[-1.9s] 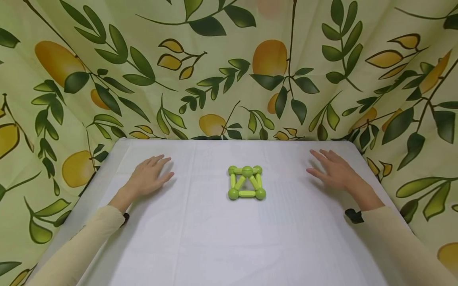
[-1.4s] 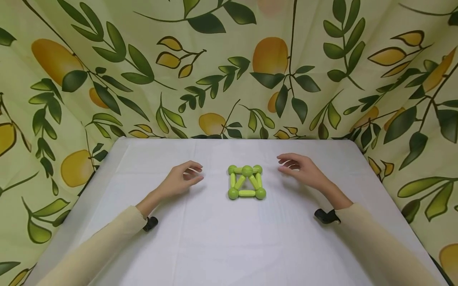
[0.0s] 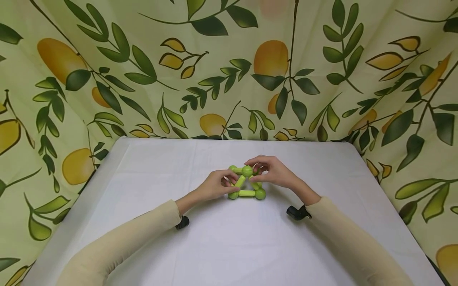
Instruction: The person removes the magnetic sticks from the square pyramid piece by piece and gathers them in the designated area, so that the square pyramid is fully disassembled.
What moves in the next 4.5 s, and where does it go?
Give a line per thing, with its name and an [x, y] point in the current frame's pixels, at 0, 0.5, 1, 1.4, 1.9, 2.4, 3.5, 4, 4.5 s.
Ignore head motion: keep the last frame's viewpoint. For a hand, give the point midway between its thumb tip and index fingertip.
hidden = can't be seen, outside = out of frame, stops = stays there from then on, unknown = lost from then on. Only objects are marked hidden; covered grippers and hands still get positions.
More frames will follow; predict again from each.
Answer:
green magnetic ball: [247, 171] [246, 170] [246, 170] [245, 169] [245, 168] [250, 159] [251, 160] [255, 160] [261, 155]
right hand: [250, 173] [249, 173] [248, 172] [248, 172] [247, 171] [252, 161] [253, 162] [254, 163] [262, 157]

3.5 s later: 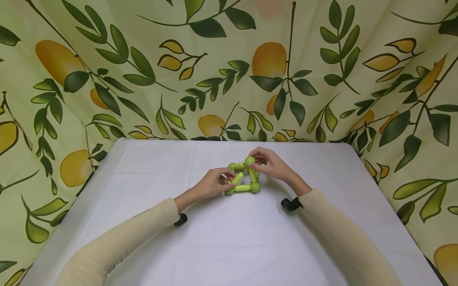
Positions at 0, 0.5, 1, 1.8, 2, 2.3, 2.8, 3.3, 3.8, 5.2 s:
green magnetic ball: [250, 161] [254, 161] [260, 156] [283, 152] [279, 150] stops
right hand: [252, 163] [253, 164] [261, 158] [285, 152] [282, 150] [279, 150] [283, 149] [291, 152] [290, 162] [255, 177]

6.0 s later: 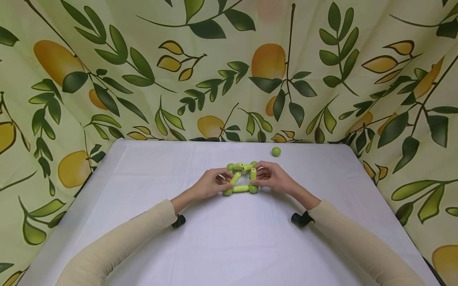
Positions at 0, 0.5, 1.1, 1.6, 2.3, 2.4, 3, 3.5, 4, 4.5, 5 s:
lime green magnetic stick: [253, 176] [254, 176] [264, 168] [281, 164] [305, 157] [306, 156] [304, 154] [312, 153] stops
right hand: [255, 179] [255, 179] [265, 173] [285, 168] [310, 159] [311, 158] [310, 154] [318, 153] [320, 155] [324, 154] [313, 159]

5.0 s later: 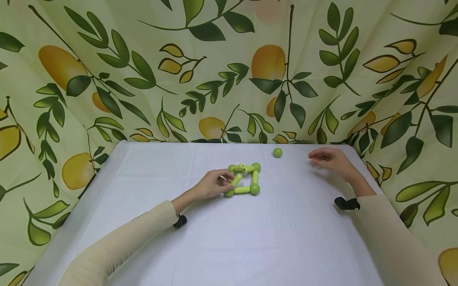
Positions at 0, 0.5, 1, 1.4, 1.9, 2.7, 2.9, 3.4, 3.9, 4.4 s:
lime green magnetic stick: [249, 168] [249, 168] [249, 168] [249, 168] [250, 168] [251, 162] [253, 160] [255, 159] [257, 158] [267, 154]
right hand: [315, 160] [296, 170] [272, 175] [259, 169] [253, 169] [253, 165] [254, 163] [257, 162] [258, 162] [270, 158]

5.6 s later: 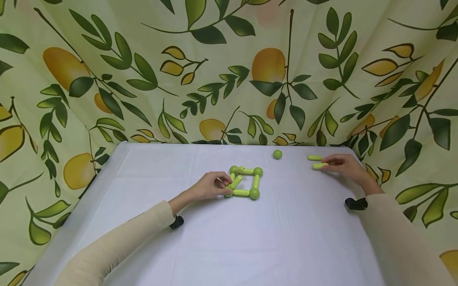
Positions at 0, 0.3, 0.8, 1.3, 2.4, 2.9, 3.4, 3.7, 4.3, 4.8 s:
lime green magnetic stick: [236, 182] [236, 182] [236, 182] [236, 182] [236, 182] [236, 182] [237, 184] [238, 184] [239, 184] [250, 171]
right hand: [328, 166] [326, 167] [330, 166] [325, 165] [254, 183] [245, 183] [244, 184] [244, 185] [244, 185] [257, 172]

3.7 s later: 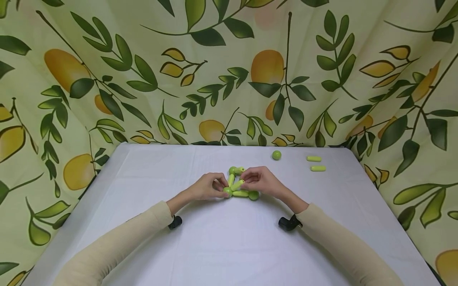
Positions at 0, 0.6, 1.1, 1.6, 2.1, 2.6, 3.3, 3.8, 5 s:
lime green magnetic stick: [237, 184] [238, 185] [249, 172] [273, 174] [308, 174] [331, 174] [328, 178] [325, 180] [325, 181]
right hand: [243, 186] [244, 185] [257, 173] [280, 173] [312, 171] [333, 171] [328, 180] [323, 182] [304, 167]

